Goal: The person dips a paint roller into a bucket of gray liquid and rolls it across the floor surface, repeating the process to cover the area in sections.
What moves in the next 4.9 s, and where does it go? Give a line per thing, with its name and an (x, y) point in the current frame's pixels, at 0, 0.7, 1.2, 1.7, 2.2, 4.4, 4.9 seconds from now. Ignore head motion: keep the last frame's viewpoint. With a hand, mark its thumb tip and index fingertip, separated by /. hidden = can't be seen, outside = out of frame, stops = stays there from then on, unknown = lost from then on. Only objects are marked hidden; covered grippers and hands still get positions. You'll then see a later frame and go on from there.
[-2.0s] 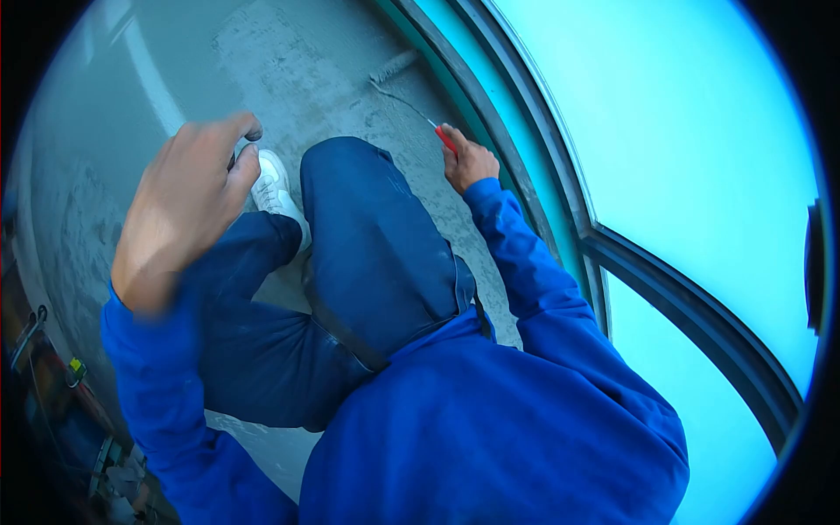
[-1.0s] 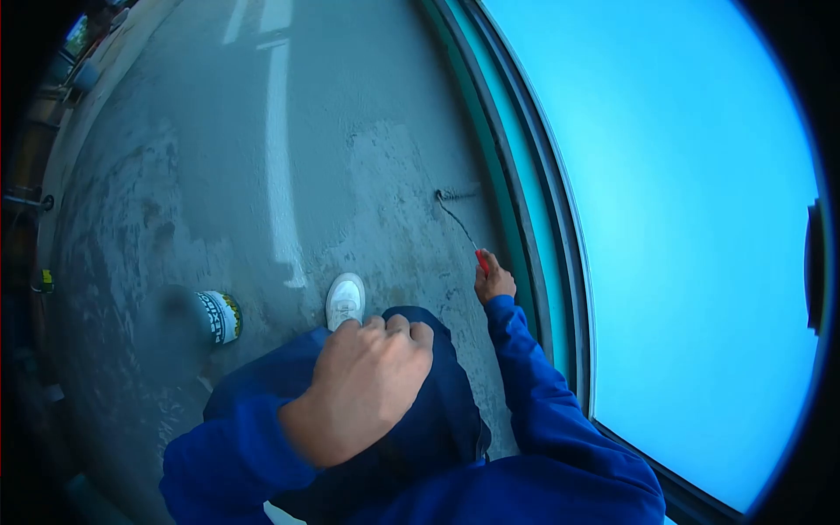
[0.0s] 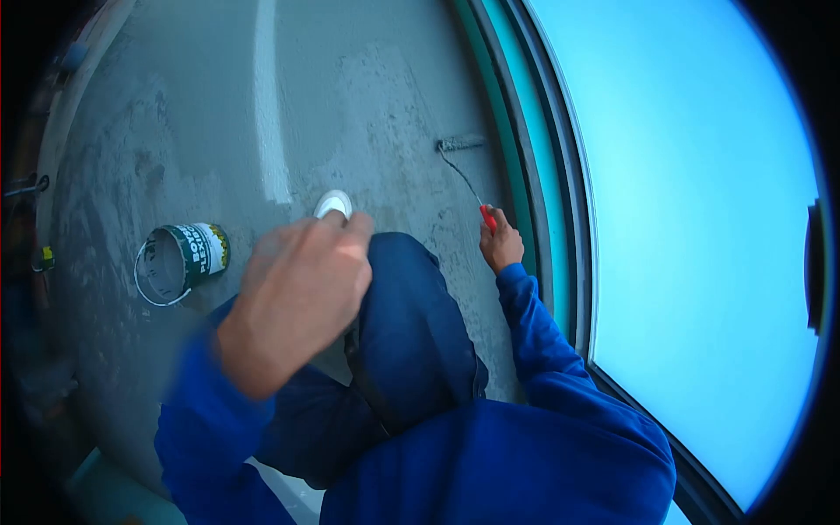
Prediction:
small paint roller with red handle: (461, 173) (480, 270) (148, 302) (162, 289) (155, 305) hidden hidden
left hand: (355, 253)/(349, 236) (285, 269)/(271, 265) (347, 275)/(349, 268) (316, 308)/(318, 303) (284, 324)/(290, 315) unknown
right hand: (485, 227)/(490, 211) (506, 339)/(515, 321) (173, 296)/(158, 286) (165, 275)/(161, 269) (172, 310)/(158, 306) unknown

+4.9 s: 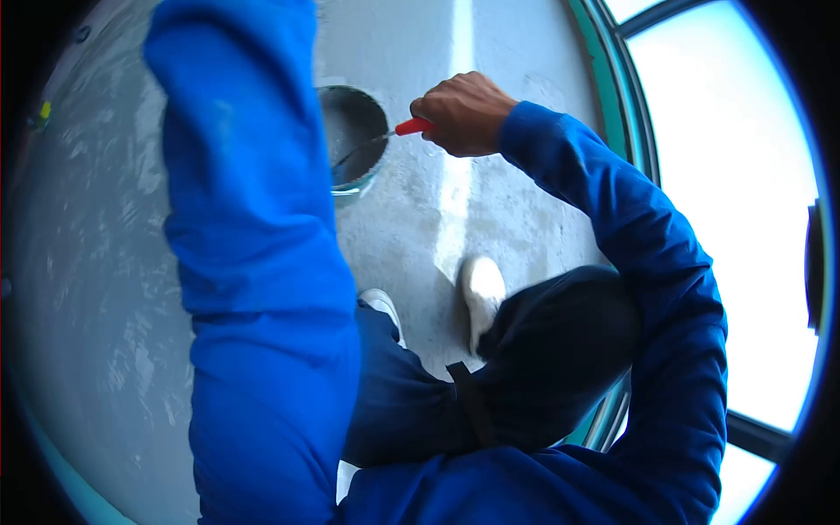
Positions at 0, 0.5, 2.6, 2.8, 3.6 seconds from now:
small paint roller with red handle: hidden (478, 158) hidden hidden (558, 244)

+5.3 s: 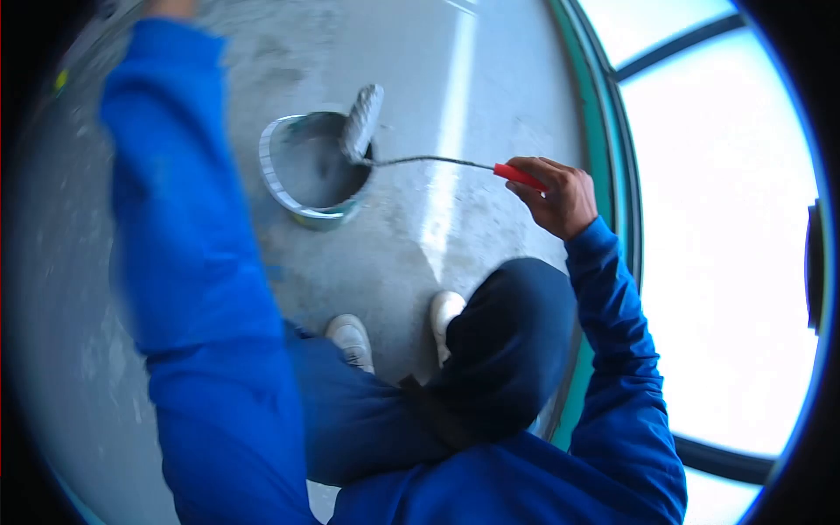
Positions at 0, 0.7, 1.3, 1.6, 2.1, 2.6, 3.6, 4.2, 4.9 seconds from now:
small paint roller with red handle: hidden (522, 246) (551, 337) (570, 254) (554, 313) (548, 298) (553, 127) (556, 256) (545, 161)

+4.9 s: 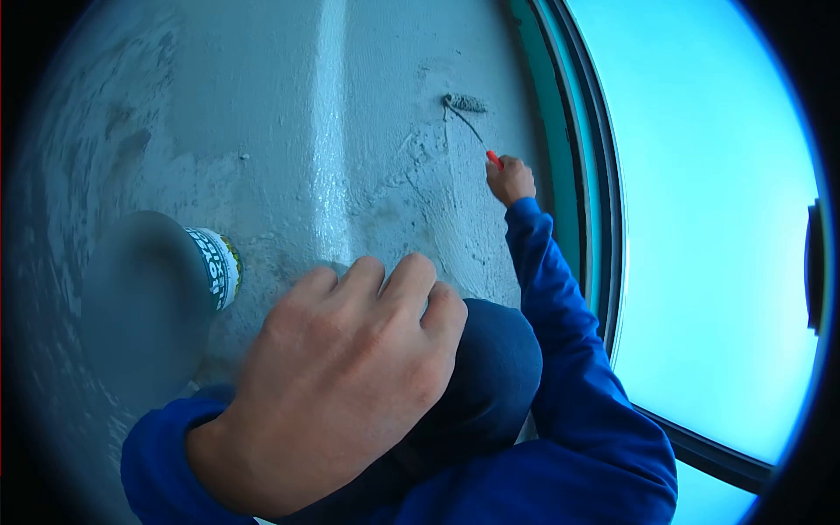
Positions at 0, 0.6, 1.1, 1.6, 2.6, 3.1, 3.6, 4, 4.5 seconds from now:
small paint roller with red handle: (470, 126) (462, 94) (481, 262) (456, 214) (441, 100) (461, 284) (431, 125) (425, 51) (432, 193)
left hand: (402, 343)/(441, 302) (393, 343)/(420, 308) (403, 390)/(442, 361) (350, 387)/(375, 357) (342, 380)/(355, 358) (333, 406)/(363, 376) (299, 395)/(315, 364) (294, 351)/(302, 327) (314, 383)/(330, 365)
right hand: (488, 164)/(496, 166) (482, 125)/(489, 129) (503, 310)/(508, 311) (478, 261)/(488, 261) (464, 126)/(473, 138) (485, 334)/(492, 333) (455, 157)/(469, 161) (435, 59)/(449, 77) (464, 247)/(466, 232)

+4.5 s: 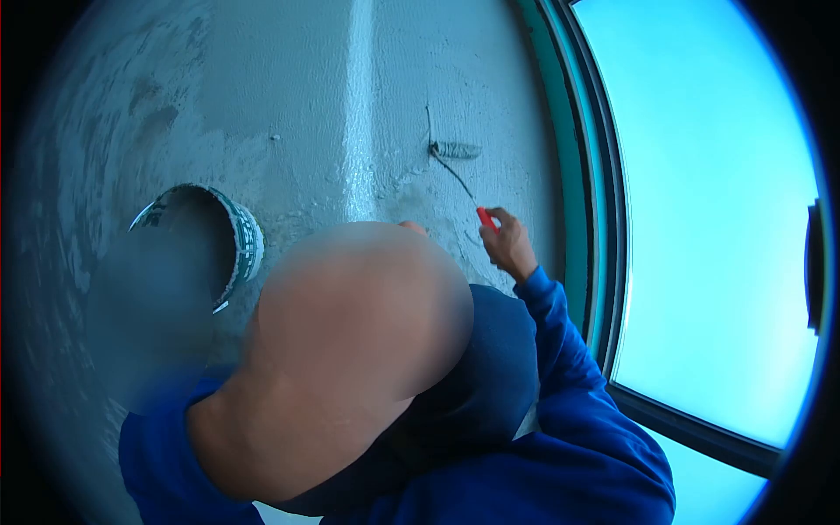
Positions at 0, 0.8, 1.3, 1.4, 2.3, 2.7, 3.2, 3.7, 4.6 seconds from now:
small paint roller with red handle: (458, 177) (441, 77) (441, 121) (447, 161) (508, 204) (487, 65) (496, 163) (513, 350) (537, 261)
left hand: (385, 301)/(406, 278) (303, 253)/(330, 209) (320, 257)/(356, 209) (320, 265)/(359, 220) (404, 252)/(422, 214) (377, 232)/(389, 194) (417, 220)/(436, 186) (442, 223)/(454, 201) (432, 211)/(440, 192)
right hand: (487, 227)/(488, 214) (460, 100)/(462, 93) (466, 154)/(466, 144) (473, 206)/(474, 192) (525, 255)/(527, 238) (502, 89)/(500, 79) (514, 212)/(514, 198) (520, 398)/(526, 382) (546, 310)/(549, 296)

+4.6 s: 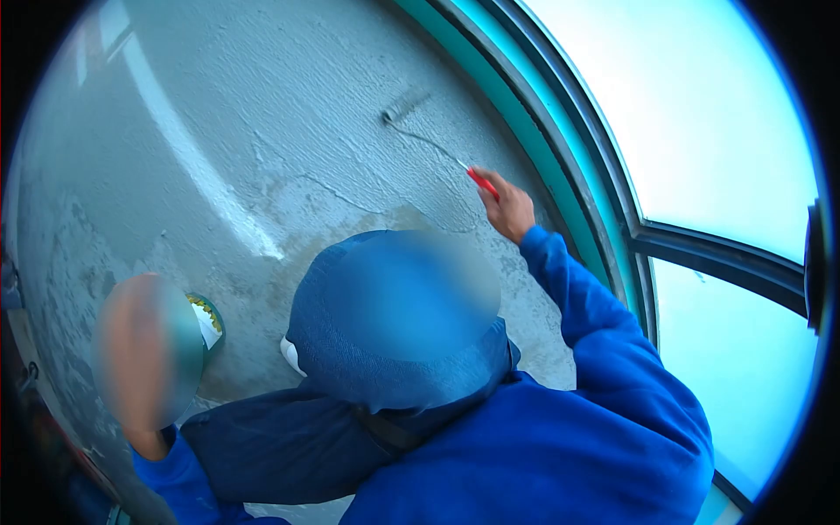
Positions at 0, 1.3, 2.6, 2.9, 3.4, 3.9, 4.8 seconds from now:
small paint roller with red handle: (434, 144) outside (504, 249) (438, 135) outside outside (492, 245)
left hand: (149, 308)/(152, 279) (136, 333)/(135, 310) (150, 347)/(142, 319) (149, 346)/(140, 318) (145, 349)/(141, 324) (146, 351)/(141, 327) (156, 371)/(148, 345)
right hand: (483, 192)/(479, 173) (309, 3)/outside (541, 298)/(541, 279) (489, 184)/(487, 163) (318, 7)/outside outside (535, 291)/(534, 273)

